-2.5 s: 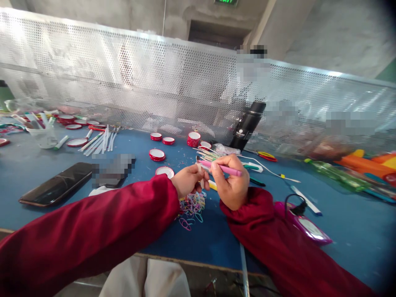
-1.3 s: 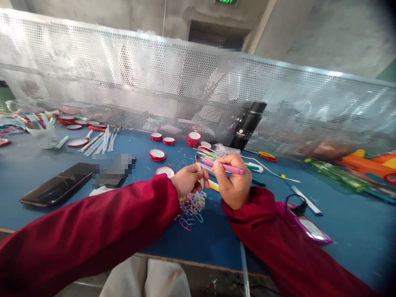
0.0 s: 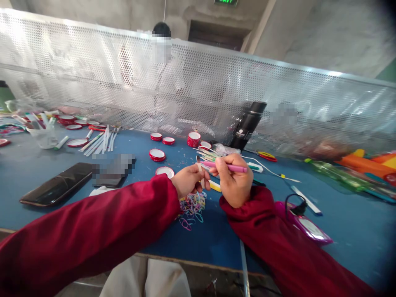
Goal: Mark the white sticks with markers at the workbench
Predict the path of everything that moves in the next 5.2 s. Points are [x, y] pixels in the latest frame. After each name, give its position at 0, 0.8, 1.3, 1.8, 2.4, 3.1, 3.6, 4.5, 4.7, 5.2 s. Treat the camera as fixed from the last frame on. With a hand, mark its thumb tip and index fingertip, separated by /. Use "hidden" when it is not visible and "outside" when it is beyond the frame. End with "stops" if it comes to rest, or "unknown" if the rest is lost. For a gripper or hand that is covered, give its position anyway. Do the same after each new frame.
pink marker: [225, 167] [225, 166] [223, 166] [223, 166] [222, 166] [223, 167] [233, 160] [234, 157] [230, 165] [222, 172]
white stick with dark tip: [200, 171] [200, 170] [200, 170] [200, 171] [200, 171] [200, 172] [198, 170] [205, 177] [203, 176] [200, 171]
left hand: [206, 171]/[208, 178] [206, 172]/[208, 177] [206, 173]/[208, 177] [206, 171]/[208, 177] [206, 172]/[208, 178] [206, 172]/[208, 178] [204, 170]/[206, 175] [213, 174]/[213, 186] [209, 172]/[211, 181] [206, 170]/[209, 176]
right hand: [217, 160]/[218, 165] [216, 160]/[216, 165] [215, 161]/[216, 166] [215, 162]/[215, 166] [215, 161]/[216, 166] [214, 162]/[215, 168] [225, 155]/[224, 158] [228, 157]/[220, 151] [226, 161]/[215, 154] [215, 167]/[216, 169]

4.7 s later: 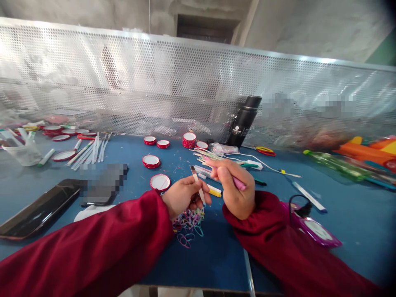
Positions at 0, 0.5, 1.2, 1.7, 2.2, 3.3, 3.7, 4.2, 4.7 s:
pink marker: [226, 173] [218, 180] [217, 180] [221, 176] [218, 182] [215, 184] [214, 184] [218, 184] [214, 185]
white stick with dark tip: [199, 185] [196, 180] [194, 180] [195, 180] [195, 180] [193, 174] stops
left hand: [205, 180]/[207, 190] [202, 179]/[205, 184] [200, 177]/[203, 184] stops
right hand: [222, 169]/[210, 162] [211, 175]/[212, 177] [210, 175]/[212, 179] [213, 170]/[214, 176] [209, 177]/[211, 180] [207, 180]/[209, 181] [206, 181]/[207, 182] [210, 179]/[212, 180] [206, 180]/[208, 182]

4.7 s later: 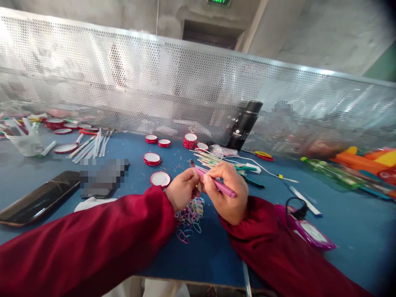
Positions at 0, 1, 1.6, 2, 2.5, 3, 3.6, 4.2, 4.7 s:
pink marker: [215, 182] [219, 179] [215, 181] [216, 174] [217, 180] [215, 180] [215, 181] stops
right hand: [207, 177]/[209, 179] [211, 175]/[213, 177] [209, 175]/[211, 178] [207, 175]/[208, 169] [209, 179]/[213, 178] [209, 178]/[212, 178] [208, 178]/[212, 179] stops

